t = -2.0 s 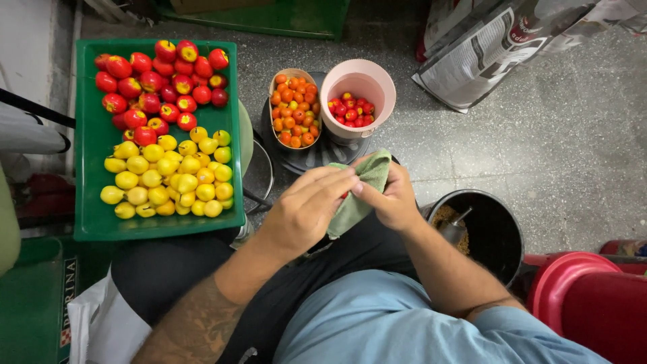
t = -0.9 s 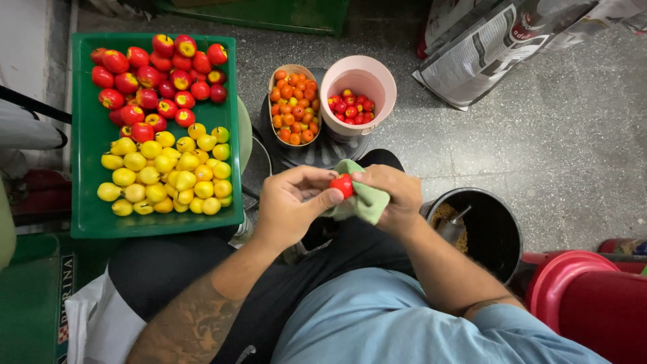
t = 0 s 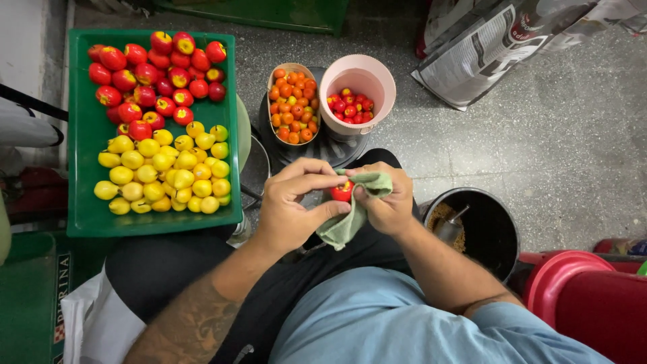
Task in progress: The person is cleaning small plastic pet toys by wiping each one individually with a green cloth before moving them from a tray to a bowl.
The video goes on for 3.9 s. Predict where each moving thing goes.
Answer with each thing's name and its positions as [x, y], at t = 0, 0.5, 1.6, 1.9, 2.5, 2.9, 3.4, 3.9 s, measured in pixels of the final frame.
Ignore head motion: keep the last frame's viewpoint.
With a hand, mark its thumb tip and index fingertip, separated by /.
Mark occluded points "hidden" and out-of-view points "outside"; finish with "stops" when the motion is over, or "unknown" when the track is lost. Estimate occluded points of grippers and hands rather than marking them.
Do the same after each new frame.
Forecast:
green cloth: [354, 205] [355, 205] [369, 194] [366, 198] [362, 205] [362, 206] [362, 200] [352, 191]
left hand: [352, 203]/[346, 177] [347, 199]/[340, 172] [333, 185]/[336, 162] [334, 187]/[338, 163] [341, 193]/[349, 171] [342, 194]/[353, 178] [355, 203]/[350, 178] [340, 194]/[330, 171]
right hand: [354, 188]/[350, 172] [358, 184]/[357, 170] [384, 159]/[365, 158] [382, 170]/[365, 163] [358, 199]/[361, 173] [364, 191]/[362, 172] [354, 190]/[357, 166] [350, 212]/[342, 169]

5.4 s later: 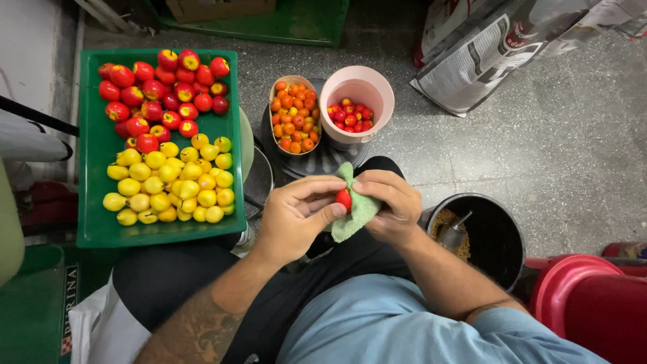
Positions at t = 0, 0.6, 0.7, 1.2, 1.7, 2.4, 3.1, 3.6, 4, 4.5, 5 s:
small red plastic apple: [343, 200] [341, 201] [339, 201] [331, 200] [328, 197] [335, 208] [346, 217] [347, 214] [337, 217] [344, 211] [343, 215]
green cloth: [355, 207] [355, 209] [353, 210] [344, 208] [343, 204] [347, 216] [361, 234] [361, 230] [353, 229] [354, 230] [359, 227]
left hand: [349, 205]/[344, 184] [348, 210]/[340, 185] [349, 212]/[339, 186] [331, 202]/[331, 184] [329, 199]/[329, 178] [339, 211]/[337, 190] [345, 228]/[342, 199] [349, 226]/[342, 198] [339, 211]/[340, 219] [353, 220]/[344, 197] [352, 225]/[342, 201]
right hand: [338, 200]/[350, 186] [338, 200]/[348, 186] [338, 202]/[346, 186] [326, 199]/[334, 181] [329, 197]/[334, 179] [331, 206]/[336, 191] [347, 221]/[354, 212] [349, 229]/[351, 200] [344, 226]/[344, 214] [353, 206]/[346, 194] [351, 212]/[347, 201]

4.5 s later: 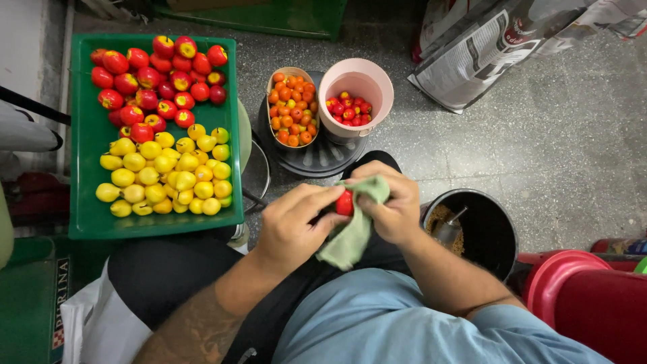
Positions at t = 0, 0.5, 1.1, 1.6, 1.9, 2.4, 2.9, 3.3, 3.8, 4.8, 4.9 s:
green cloth: [355, 222] [360, 220] [364, 211] [366, 213] [367, 210] [348, 205] [354, 209] [355, 209] [363, 215] [368, 208] [370, 202]
left hand: [354, 212]/[345, 189] [352, 217]/[343, 193] [352, 203]/[349, 186] [348, 208]/[345, 184] [344, 209]/[338, 173] [350, 204]/[329, 190] [349, 213]/[340, 187] [347, 212]/[337, 185] [348, 217]/[348, 190] [347, 208]/[349, 183] [346, 202]/[349, 181]
right hand: [354, 198]/[347, 186] [352, 205]/[347, 193] [348, 212]/[361, 182] [352, 210]/[359, 186] [346, 201]/[358, 189] [333, 195]/[336, 185] [337, 195]/[342, 190] [340, 193]/[346, 192] [346, 207]/[358, 193] [344, 213]/[357, 181] [353, 202]/[358, 179]

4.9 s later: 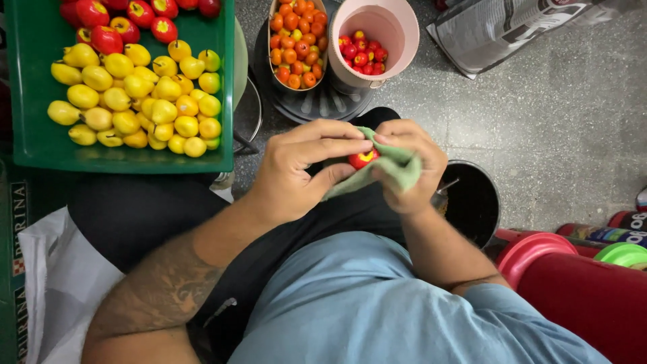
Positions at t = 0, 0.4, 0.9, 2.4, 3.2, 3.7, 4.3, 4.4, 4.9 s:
small red plastic apple: [363, 156] [364, 150] [369, 170] [355, 147] [358, 153] [360, 158] stops
green cloth: [386, 167] [380, 155] [375, 172] [367, 162] [378, 171] [385, 179] stops
left hand: [364, 165]/[371, 140] [365, 158]/[372, 142] [373, 173]/[377, 154] [356, 159]/[356, 129] [362, 166]/[357, 132] stops
right hand: [367, 164]/[376, 138] [376, 147]/[373, 133] [382, 137]/[369, 136] [359, 142]/[365, 134] [362, 150]/[370, 137] [365, 164]/[375, 149] [367, 162]/[374, 149] [369, 161]/[373, 150] [374, 166]/[375, 159]

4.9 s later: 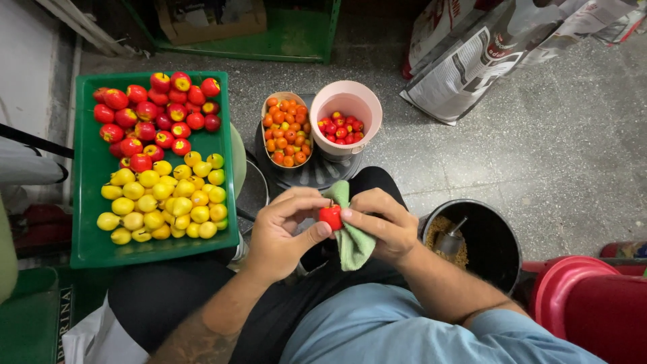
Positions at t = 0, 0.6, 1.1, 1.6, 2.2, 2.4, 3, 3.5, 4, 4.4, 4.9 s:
right hand: [339, 220]/[338, 214] [336, 217]/[342, 205] [336, 220]/[342, 208] [338, 225]/[342, 214] [331, 224]/[337, 214] [333, 219]/[338, 208] [329, 221]/[338, 209] [332, 222]/[344, 205] [354, 212]/[341, 201] [332, 234]/[346, 207] [333, 231]/[350, 213]

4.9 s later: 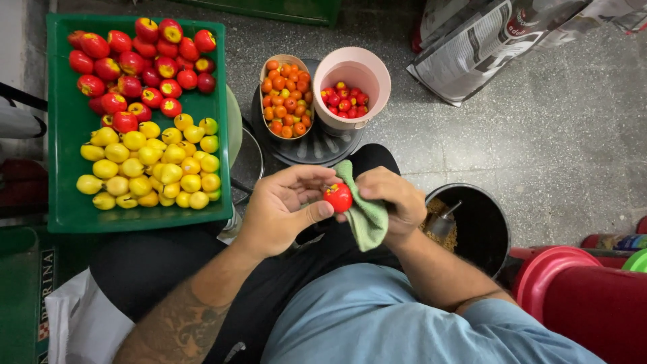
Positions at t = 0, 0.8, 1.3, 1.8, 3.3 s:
green cloth: [365, 210] [368, 207] [360, 168] [340, 190] [354, 203]
right hand: [338, 212]/[358, 195] [341, 213]/[358, 194] [378, 139]/[374, 143] [337, 217]/[349, 178] [351, 203]/[353, 171]

